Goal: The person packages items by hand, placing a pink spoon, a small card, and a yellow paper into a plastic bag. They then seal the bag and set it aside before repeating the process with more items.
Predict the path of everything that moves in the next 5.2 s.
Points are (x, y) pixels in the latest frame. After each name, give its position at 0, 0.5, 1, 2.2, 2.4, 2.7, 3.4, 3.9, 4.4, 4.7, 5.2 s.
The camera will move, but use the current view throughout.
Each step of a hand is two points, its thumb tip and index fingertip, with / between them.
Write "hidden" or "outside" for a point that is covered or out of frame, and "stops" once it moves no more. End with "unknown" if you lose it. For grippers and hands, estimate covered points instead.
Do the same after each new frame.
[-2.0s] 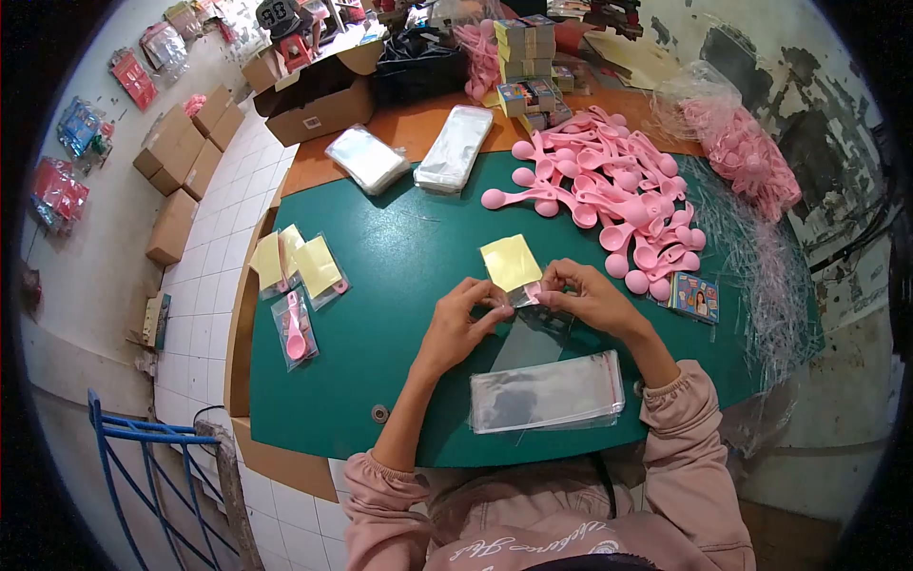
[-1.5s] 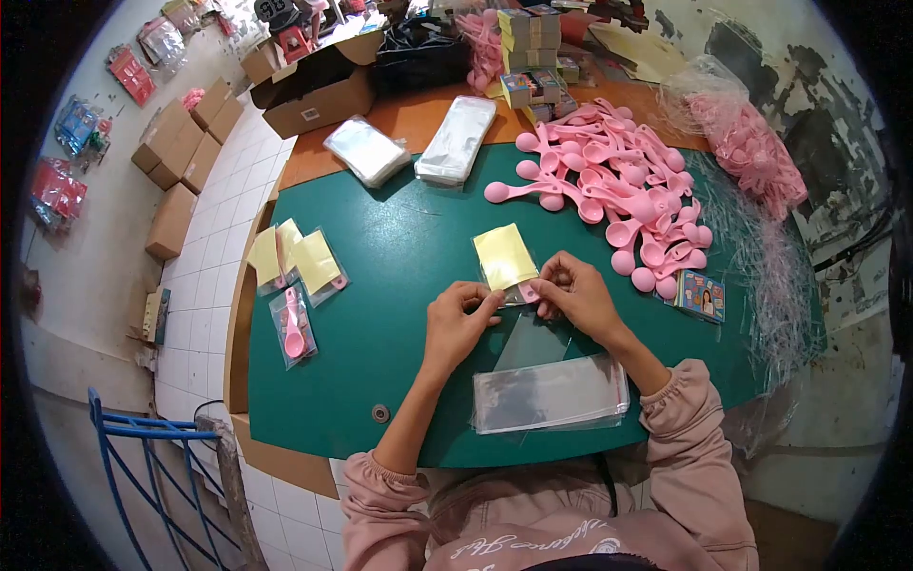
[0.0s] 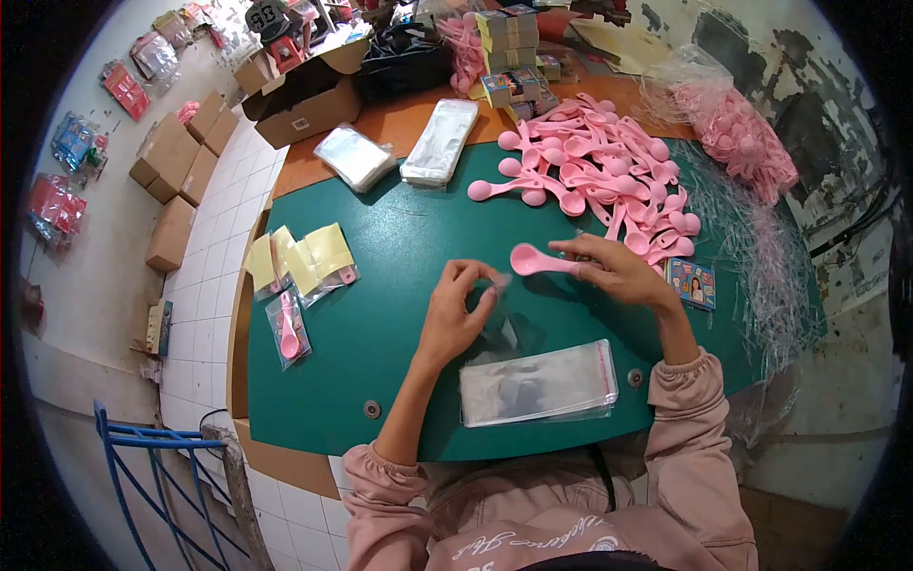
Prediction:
pink plastic spoon: (545, 263) (538, 254) (529, 286) (488, 332) (454, 330) (461, 328) (465, 326) (460, 322) (480, 339) (503, 325) (513, 266)
clear plastic bag: (494, 320) (487, 325) (501, 319) (502, 311) (437, 308) (467, 296) (468, 312) (469, 308) (495, 325) (511, 313) (522, 263)
picture card with yellow back: (692, 281) (692, 281) (692, 281) (692, 281) (692, 281) (689, 287) (523, 261) (533, 232) (523, 308) (509, 305) (500, 259)
left hand: (489, 291)/(492, 273) (501, 289)/(481, 244) (506, 293)/(507, 279) (499, 285)/(523, 287) (428, 285)/(465, 271) (457, 258)/(486, 271) (483, 259)/(501, 272) (480, 255)/(498, 265) (517, 288)/(522, 260) (490, 308)/(492, 258) (463, 282)/(445, 240)
right hand: (575, 270)/(560, 255) (570, 241)/(561, 237) (558, 272)/(551, 265) (587, 281)/(573, 273) (768, 183)/(755, 168) (710, 278)/(719, 266) (565, 238)/(565, 225) (568, 221)/(568, 214) (532, 303)/(539, 286) (536, 295)/(559, 287) (537, 267)/(540, 260)

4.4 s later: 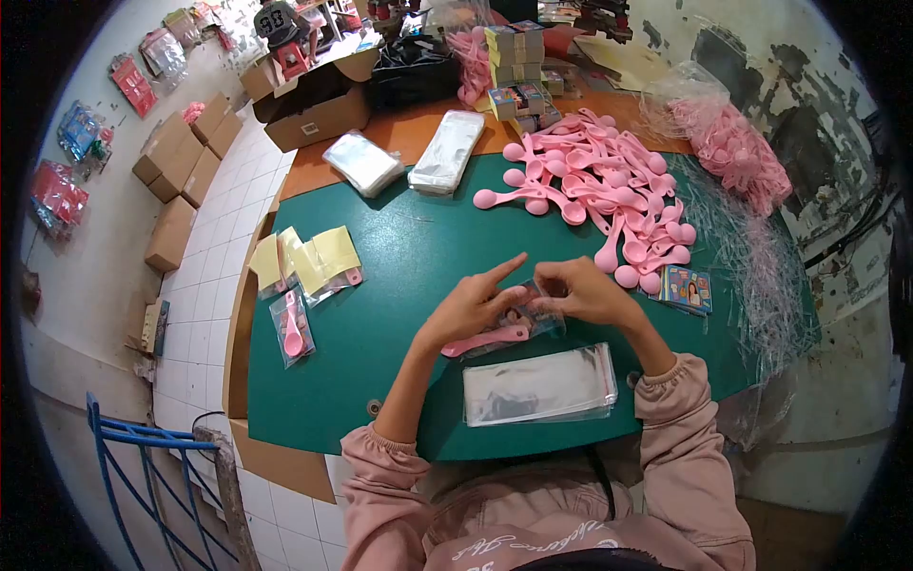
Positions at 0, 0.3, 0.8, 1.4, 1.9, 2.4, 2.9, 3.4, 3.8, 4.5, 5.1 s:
pink plastic spoon: (485, 340) (507, 327) (518, 270) hidden hidden hidden hidden hidden hidden hidden hidden
clear plastic bag: (501, 325) (517, 314) (527, 265) (505, 259) (499, 265) (504, 266) (510, 264) (505, 264) (503, 265) (311, 260) (317, 268)
picture card with yellow back: (531, 305) (517, 303) (510, 258) (501, 242) (494, 249) (495, 251) (509, 249) (503, 255) (501, 255) (308, 255) (314, 264)
pink plastic spoon: (502, 197) (502, 197) (502, 197) (502, 197) (502, 197) (502, 197) (502, 197) (502, 197) (502, 197) (506, 181) (577, 240)
left hand: (522, 290)/(526, 265) (495, 310)/(498, 263) (469, 285)/(452, 245) (486, 295)/(478, 268) (488, 297)/(485, 265) (496, 294)/(505, 279) (502, 303)/(499, 296) (494, 305)/(487, 303) (492, 294)/(478, 285) (331, 271)/(318, 255) (556, 345)/(559, 330)
right hand: (536, 306)/(542, 289) (540, 297)/(561, 291) (541, 271)/(543, 265) (510, 321)/(513, 307) (523, 323)/(527, 312) (556, 312)/(550, 260) (535, 288)/(535, 286) (530, 285)/(536, 286) (529, 286)/(531, 275) (532, 192)/(525, 183) (602, 218)/(603, 208)

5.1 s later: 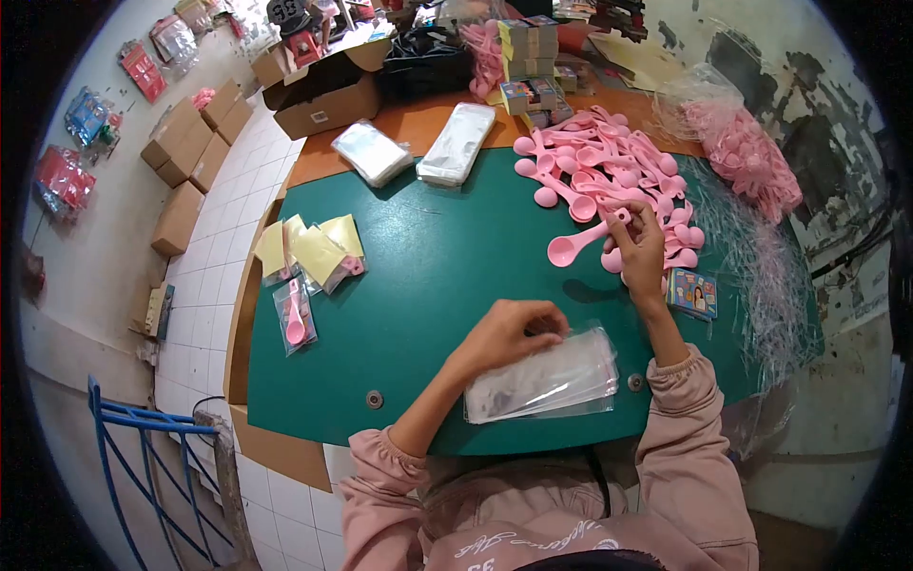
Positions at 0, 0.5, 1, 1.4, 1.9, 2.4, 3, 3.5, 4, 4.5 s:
pink plastic spoon: (585, 238) (580, 247) (553, 273) (533, 295) (512, 314) (455, 267) (469, 303) (472, 314) (491, 338) (515, 296)
clear plastic bag: (542, 365) (516, 312) (524, 314) (516, 308) (514, 300) (441, 252) (475, 291) (487, 301) (506, 325) (532, 286)
picture card with yellow back: (693, 291) (693, 291) (693, 291) (693, 291) (693, 291) (691, 292) (544, 234) (538, 267) (526, 302) (514, 275)
left hand: (559, 343)/(562, 328) (518, 283)/(512, 273) (526, 289)/(527, 270) (516, 272)/(527, 280) (508, 256)/(525, 260) (383, 224)/(405, 209) (492, 250)/(499, 257) (503, 263)/(507, 269) (514, 295)/(511, 263) (483, 284)/(488, 257)
right hand: (611, 217)/(612, 207) (606, 225)/(611, 218) (571, 250)/(580, 236) (555, 272)/(552, 252) (536, 308)/(529, 276) (710, 288)/(725, 280) (566, 222)/(566, 215) (556, 254)/(560, 248) (532, 304)/(548, 295) (536, 278)/(553, 278)

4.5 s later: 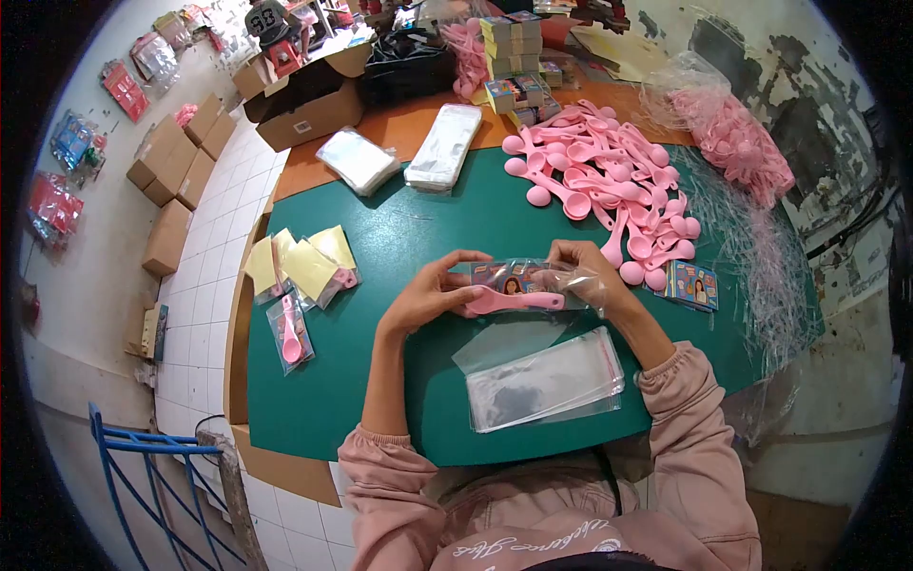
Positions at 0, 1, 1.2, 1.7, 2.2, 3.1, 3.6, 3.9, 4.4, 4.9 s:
clear plastic bag: (531, 288) (487, 253) (488, 252) (488, 256) (491, 251) (492, 251) (490, 257) (426, 253) (329, 253) (329, 253)
picture card with yellow back: (511, 278) (486, 238) (486, 238) (484, 241) (486, 235) (489, 243) (487, 250) (421, 247) (327, 248) (327, 248)
pink plastic spoon: hidden hidden hidden hidden hidden hidden hidden hidden (577, 192) (569, 255)
clear plastic bag: (514, 337) (514, 337) (514, 337) (514, 337) (514, 337) (514, 337) (514, 337) (514, 337) (529, 290) (478, 367)
left hand: (481, 290)/(483, 262) (476, 291)/(467, 261) (480, 293)/(475, 260) (476, 297)/(496, 287) (465, 290)/(484, 280) (483, 283)/(470, 273) (478, 267)/(457, 256) (398, 261)/(391, 246) (535, 295)/(523, 268) (521, 321)/(508, 287)
right hand: (535, 281)/(551, 280) (489, 315)/(490, 297) (490, 321)/(491, 307) (690, 222)/(686, 211) (520, 278)/(521, 264) (523, 269)/(530, 261) (523, 276)/(514, 243) (543, 200)/(542, 191) (571, 185)/(568, 168) (587, 220)/(578, 222)

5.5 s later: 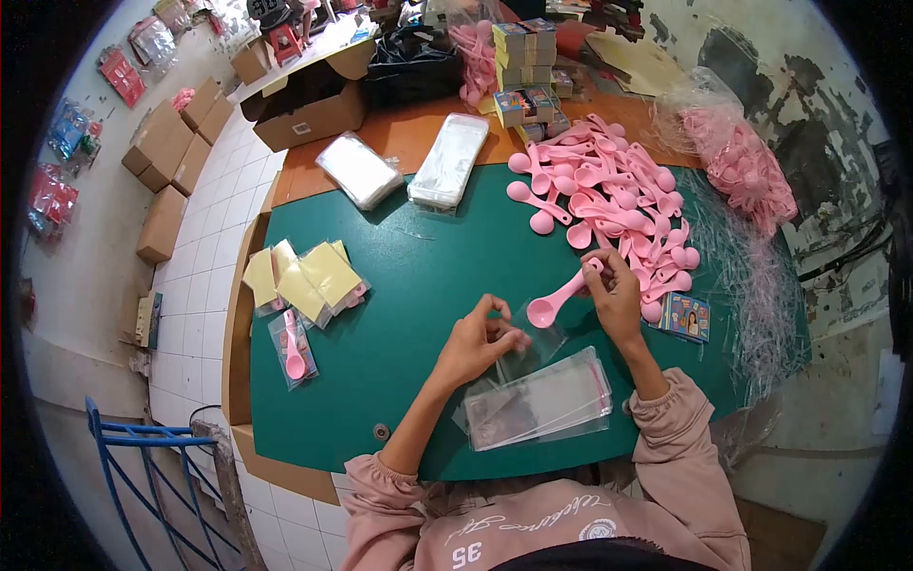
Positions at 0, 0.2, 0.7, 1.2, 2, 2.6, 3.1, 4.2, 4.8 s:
pink plastic spoon: (562, 294) (564, 292) (534, 323) (480, 351) (488, 365) stops
clear plastic bag: (511, 357) (505, 353) (524, 343) (506, 326) (503, 357) stops
picture card with yellow back: (685, 315) (685, 315) (685, 315) (685, 315) (586, 302) (574, 322) (571, 336) (566, 337) (563, 339)
left hand: (513, 329)/(503, 323) (511, 323)/(496, 310) (517, 318)/(517, 312) (496, 290)/(517, 308) (518, 312)/(532, 323) (517, 318)/(524, 325) stops
right hand: (588, 264)/(584, 260) (590, 265)/(589, 260) (552, 294)/(564, 276) (678, 292)/(681, 278) (633, 290)/(630, 281) (602, 309)/(606, 300) (597, 320)/(599, 307) (591, 324)/(593, 314) (591, 326)/(591, 318)

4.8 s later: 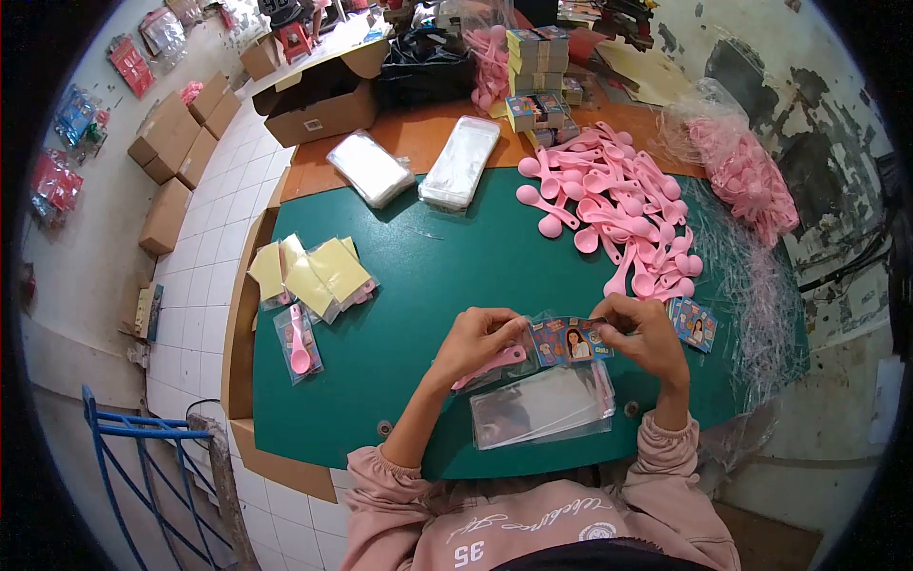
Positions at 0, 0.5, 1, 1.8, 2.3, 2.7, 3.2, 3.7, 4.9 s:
clear plastic bag: (506, 355) (505, 351) (505, 354) (518, 369) (513, 357) (519, 301) (509, 303) stops
picture card with yellow back: (571, 340) (568, 330) (566, 338) (539, 355) (513, 347) (499, 286) (503, 281) (502, 283) (504, 289)
left hand: (522, 322)/(526, 328) (517, 317)/(520, 325) (519, 318)/(522, 322) (536, 336)/(531, 301) (491, 364)/(499, 335) (482, 306)/(461, 277) (494, 340)/(475, 302) (471, 328)/(475, 298) (479, 328)/(481, 294)
right hand: (598, 328)/(598, 320) (595, 320)/(593, 316) (595, 325)/(590, 321) (547, 351)/(542, 335) (542, 348)/(547, 345) (532, 315)/(528, 291) (520, 289)/(525, 262) (495, 360)/(496, 343) (496, 364)/(502, 353)

